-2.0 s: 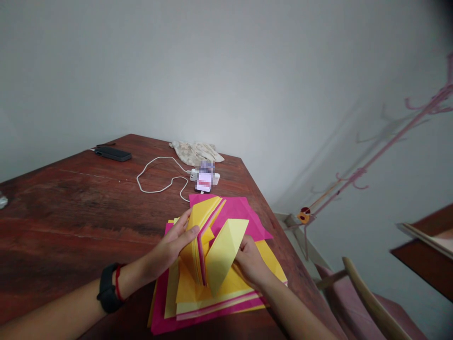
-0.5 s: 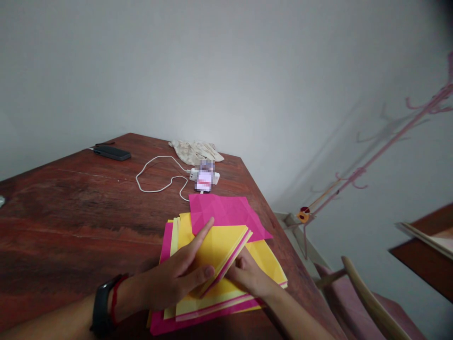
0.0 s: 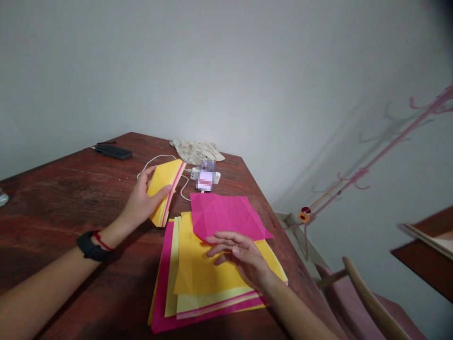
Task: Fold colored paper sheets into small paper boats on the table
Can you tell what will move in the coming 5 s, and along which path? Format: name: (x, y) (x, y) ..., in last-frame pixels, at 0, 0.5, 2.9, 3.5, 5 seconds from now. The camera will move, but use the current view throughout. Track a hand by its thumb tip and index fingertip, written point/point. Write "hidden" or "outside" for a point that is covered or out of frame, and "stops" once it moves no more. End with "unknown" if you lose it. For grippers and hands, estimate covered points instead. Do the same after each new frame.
bundle of folded yellow and pink paper boats: (166, 187) (142, 192) (129, 188) stops
creased pink paper sheet: (226, 216) (226, 216) (226, 216) (222, 218) (213, 205)
left hand: (172, 186)/(159, 168) (146, 181)/(141, 174) (181, 214)/(184, 213) (179, 211)/(183, 211) (197, 226)/(202, 232)

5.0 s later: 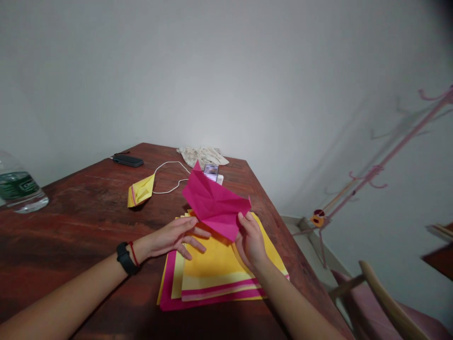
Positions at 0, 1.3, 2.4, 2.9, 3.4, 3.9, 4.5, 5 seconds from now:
creased pink paper sheet: (214, 203) (203, 230) (207, 221) (212, 220) (211, 224) (212, 222) (203, 214) (196, 205)
left hand: (198, 219)/(204, 226) (196, 221)/(194, 217) (194, 216)/(194, 202) (197, 230)/(198, 207) (199, 241)/(203, 210) (198, 226)/(202, 210) (190, 208)/(191, 213) (190, 211)/(188, 206)
right hand: (238, 212)/(233, 205) (221, 221)/(219, 221) (225, 217)/(227, 203) (229, 213)/(232, 205) (228, 213)/(230, 208) (233, 209)/(229, 207) (229, 212)/(228, 204) (207, 248)/(207, 218)

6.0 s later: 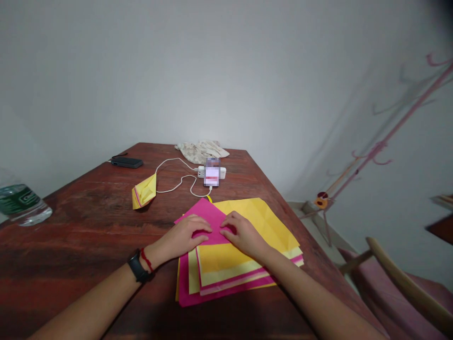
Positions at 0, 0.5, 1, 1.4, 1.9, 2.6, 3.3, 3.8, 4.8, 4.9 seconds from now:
creased pink paper sheet: (207, 219) (204, 224) (211, 221) (213, 224) (214, 222) (215, 225) (214, 226) (217, 229) stops
left hand: (208, 238)/(215, 235) (193, 207)/(192, 202) (188, 214)/(203, 214) (188, 227)/(210, 230) (188, 233)/(208, 226) (204, 228)/(208, 219) (202, 231)/(207, 207) (203, 229)/(212, 224) (209, 235)/(209, 237) (206, 233)/(207, 236)
right hand: (223, 231)/(220, 228) (220, 237)/(216, 228) (217, 243)/(215, 227) (224, 243)/(216, 227) (224, 236)/(218, 220) (222, 235)/(216, 231) (224, 235)/(220, 208) (224, 236)/(220, 209) (222, 231)/(229, 234) (225, 225)/(227, 226)

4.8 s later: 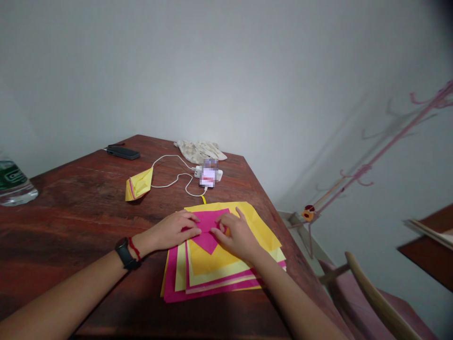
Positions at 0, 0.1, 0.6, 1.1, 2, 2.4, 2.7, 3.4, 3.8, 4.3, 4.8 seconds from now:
creased pink paper sheet: (208, 229) (208, 229) (208, 230) (207, 210) (208, 201) (208, 200) (209, 201) (211, 200) stops
left hand: (200, 234)/(199, 235) (198, 231)/(198, 235) (192, 232)/(200, 225) (191, 210)/(194, 201) (189, 202)/(186, 188) (188, 201)/(187, 200) (188, 202)/(188, 200) (188, 201)/(190, 199) (190, 201)/(192, 196) (189, 197)/(189, 198) (191, 200)/(183, 194)
right hand: (213, 231)/(220, 235) (217, 226)/(219, 227) (218, 229)/(214, 219) (223, 218)/(221, 219) (233, 207)/(234, 203) (234, 209)/(235, 197) (234, 208)/(234, 204) (237, 207)/(238, 203) (237, 206)/(238, 203) (236, 205)/(234, 209) (234, 207)/(241, 200)

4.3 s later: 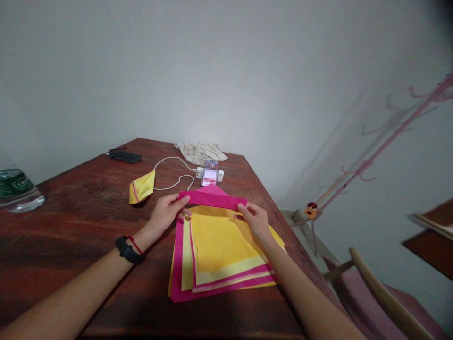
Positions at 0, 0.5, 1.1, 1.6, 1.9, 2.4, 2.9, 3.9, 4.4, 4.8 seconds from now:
left hand: (192, 199)/(192, 199) (194, 202)/(185, 196) (194, 203)/(186, 189) (194, 203)/(188, 192) (195, 205)/(189, 193) (194, 205)/(189, 193) (194, 206)/(191, 203) stops
right hand: (238, 205)/(236, 209) (236, 207)/(242, 200) (233, 209)/(236, 204) (231, 210)/(231, 205) (229, 212)/(230, 208) (228, 213)/(229, 210) stops

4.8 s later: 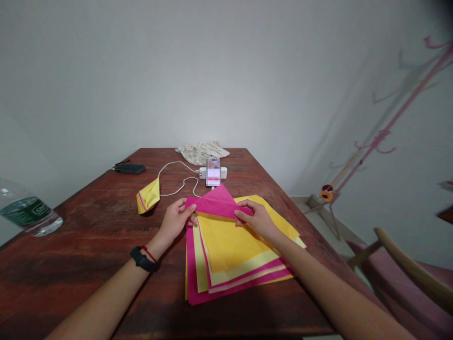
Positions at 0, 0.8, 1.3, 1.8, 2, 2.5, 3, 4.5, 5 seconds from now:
creased pink paper sheet: (219, 203) (219, 203) (219, 203) (219, 203) (219, 203) (219, 203) (219, 203) (226, 218) (220, 214)
left hand: (198, 207)/(197, 205) (199, 206)/(196, 206) (198, 206)/(196, 206) (198, 206)/(196, 206) (198, 206)/(196, 206) (198, 206)/(196, 206) (198, 207)/(195, 206) (215, 233)/(216, 234) (204, 219)/(206, 223)
right hand: (233, 211)/(236, 210) (233, 212)/(235, 211) (233, 212)/(235, 210) (233, 212)/(235, 211) (233, 212)/(235, 210) (233, 212)/(235, 210) (233, 212)/(235, 210) (217, 237)/(215, 231) (230, 220)/(228, 214)

